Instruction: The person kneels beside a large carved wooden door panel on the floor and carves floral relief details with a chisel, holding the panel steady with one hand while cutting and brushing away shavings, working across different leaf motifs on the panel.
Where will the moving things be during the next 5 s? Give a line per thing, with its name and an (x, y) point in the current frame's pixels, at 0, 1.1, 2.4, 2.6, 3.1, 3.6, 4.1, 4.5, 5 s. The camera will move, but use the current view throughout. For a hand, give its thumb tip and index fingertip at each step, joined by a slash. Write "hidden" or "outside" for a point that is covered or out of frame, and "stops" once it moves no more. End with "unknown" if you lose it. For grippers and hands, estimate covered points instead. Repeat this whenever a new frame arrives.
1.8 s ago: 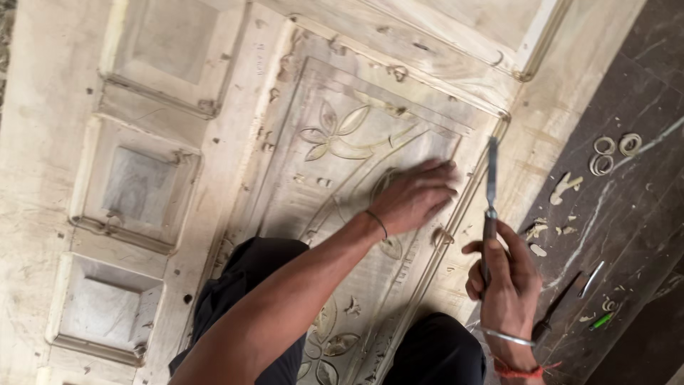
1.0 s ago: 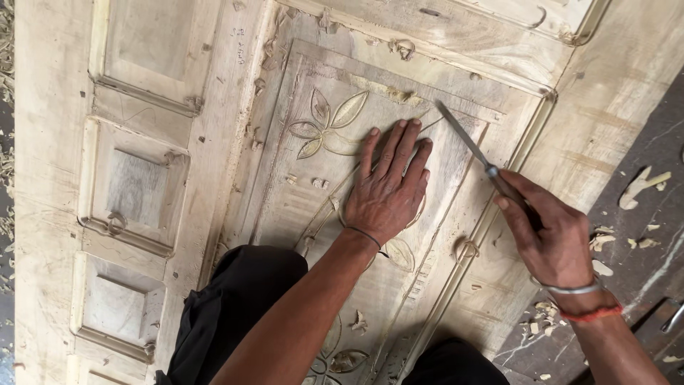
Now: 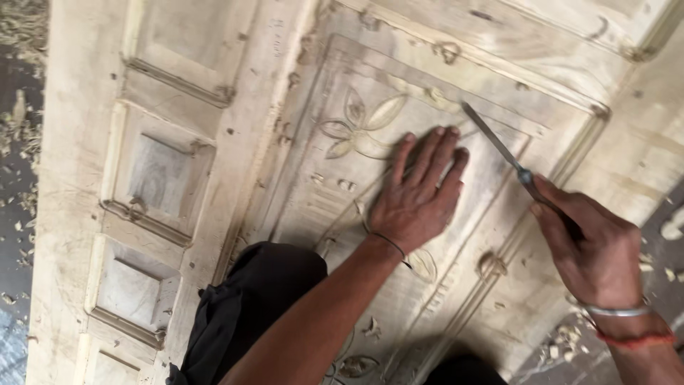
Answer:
flat chisel with dark wooden handle: (524, 174) (466, 142) (450, 143) (457, 150) (438, 141) (454, 151) (454, 148) (433, 134) (440, 137)
left hand: (456, 186)/(457, 150) (462, 192)/(466, 163) (412, 140)/(398, 104) (412, 140)/(397, 104) (414, 142)/(400, 105) (415, 140)/(401, 105) stops
right hand: (533, 197)/(534, 171) (482, 175)/(480, 146) (467, 175)/(466, 147) (466, 174)/(466, 147) (453, 173)/(453, 149) (463, 179)/(469, 157) (463, 179)/(467, 156) (452, 169)/(453, 147) (454, 169)/(455, 147)

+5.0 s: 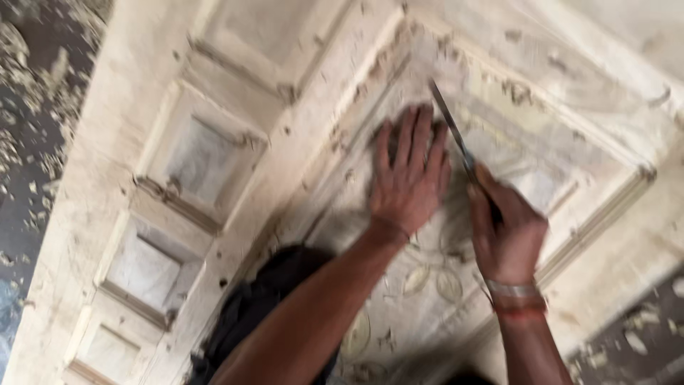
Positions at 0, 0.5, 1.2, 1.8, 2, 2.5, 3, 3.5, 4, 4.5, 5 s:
flat chisel with dark wooden handle: (469, 160) (473, 163) (478, 171) (478, 172) (465, 160) (453, 154) (511, 215) (523, 218) (509, 199) (561, 200) outside
left hand: (447, 157)/(438, 122) (451, 156)/(441, 117) (448, 159)/(436, 123) (449, 160)/(438, 124) (444, 158)/(437, 129) (439, 161)/(433, 132) (422, 156)/(415, 126) (417, 153)/(412, 123) (423, 155)/(416, 125) (438, 157)/(442, 121) (383, 156)/(397, 129)
right hand: (479, 193)/(482, 172) (478, 194)/(486, 170) (478, 194)/(486, 171) (478, 191)/(488, 170) (470, 190)/(477, 169) (462, 187)/(469, 165) (513, 243)/(516, 234) (525, 243)/(534, 225) (516, 234)/(522, 212) (551, 226)/(557, 205) outside

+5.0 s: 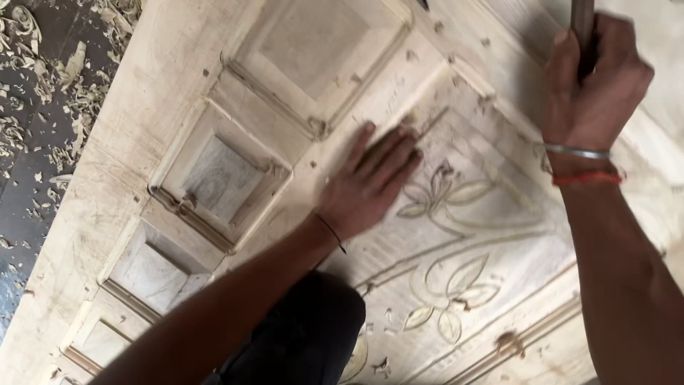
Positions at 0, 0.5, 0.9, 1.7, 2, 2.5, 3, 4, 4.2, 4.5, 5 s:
flat chisel with dark wooden handle: (582, 13) (581, 53) (609, 61) outside outside outside outside (478, 101) (470, 110) (464, 124) (461, 119)
left hand: (395, 176)/(413, 153) (416, 238)/(446, 213) (453, 248)/(473, 224) (484, 223)/(506, 194) (490, 180)/(506, 144) (475, 139)/(481, 107) (421, 116)/(411, 73) (399, 182)/(360, 187) (409, 176)/(371, 182) (453, 125)/(429, 138) (445, 119)/(429, 134)
right hand: (572, 47)/(573, 47) (573, 82)/(599, 75) (587, 81)/(622, 70) (639, 52)/(677, 42) (625, 5)/outside outside outside (521, 98)/(481, 85) (509, 111)/(471, 97) (504, 125)/(467, 115) (503, 121)/(468, 108)

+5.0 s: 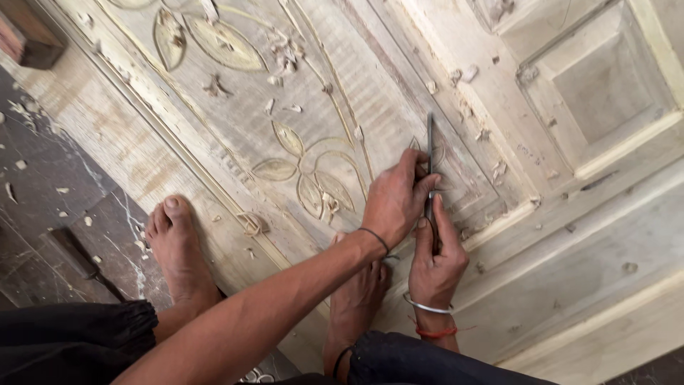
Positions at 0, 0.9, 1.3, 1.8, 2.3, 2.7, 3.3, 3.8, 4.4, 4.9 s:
flat chisel with dark wooden handle: (432, 190) (438, 182) (438, 181) (436, 170) (435, 172) (435, 171) (435, 167) (431, 158) (432, 159) (429, 148)
left hand: (437, 177)/(423, 162) (443, 166)/(427, 152) (444, 158)/(429, 146) (441, 155)/(427, 146) (441, 154)/(427, 145) (440, 152)/(426, 143) (439, 144)/(425, 137) (438, 138)/(421, 132) (435, 137)/(418, 132) (431, 129)/(416, 126)
right hand: (424, 221)/(439, 197) (433, 212)/(447, 186) (434, 207)/(447, 180) (435, 201)/(446, 174) (430, 199)/(443, 173) (430, 196)/(443, 172) (430, 190)/(443, 163) (427, 186)/(440, 159) (425, 185)/(437, 159) (423, 177)/(435, 150)

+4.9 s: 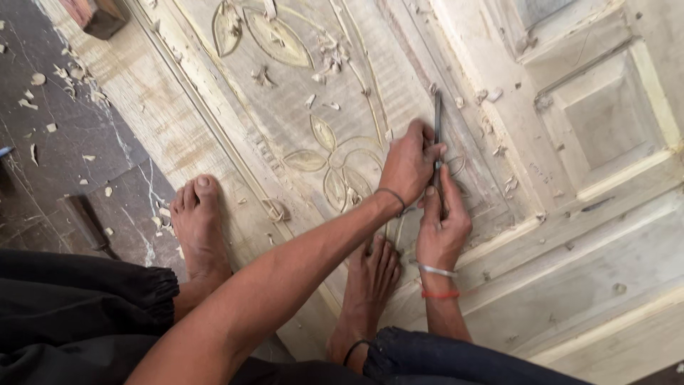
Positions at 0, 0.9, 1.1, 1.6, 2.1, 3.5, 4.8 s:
flat chisel with dark wooden handle: (438, 164) (438, 159) (436, 151) (437, 148) (439, 160) (434, 148) (429, 140)
left hand: (442, 146)/(428, 142) (443, 142)/(428, 136) (440, 137)/(426, 133) (440, 121)/(425, 119) (444, 142)/(431, 138) (438, 133)/(425, 132) (433, 121)/(419, 119)
right hand: (431, 190)/(444, 166) (430, 187)/(443, 165) (431, 178)/(443, 154) (430, 168)/(441, 145) (432, 186)/(446, 163) (429, 177)/(442, 152) (421, 164)/(435, 140)

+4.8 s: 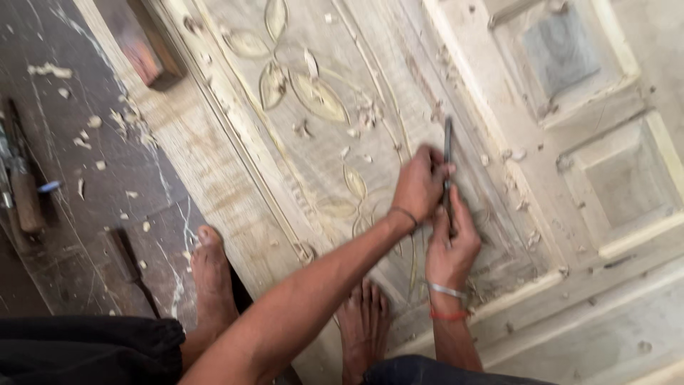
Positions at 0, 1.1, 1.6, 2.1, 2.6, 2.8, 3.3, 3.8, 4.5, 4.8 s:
flat chisel with dark wooden handle: (447, 183) (444, 172) (445, 178) (443, 173) (438, 159) (437, 154) (438, 150) (434, 148) (426, 128) (462, 172)
left hand: (451, 164)/(437, 161) (446, 156)/(434, 156) (449, 161)/(436, 160) (447, 150)/(433, 149) (442, 140)/(430, 139) (438, 137)/(428, 138) (439, 134)/(427, 135) (436, 125)/(422, 126) (428, 110)/(416, 114) (393, 75)/(393, 66)
right hand: (440, 206)/(453, 183) (439, 202)/(448, 179) (440, 205)/(450, 181) (436, 196)/(447, 172) (434, 183)/(444, 160) (434, 180)/(442, 155) (435, 178)/(442, 155) (431, 170)/(439, 145) (425, 155)/(431, 132) (449, 195)/(458, 180)

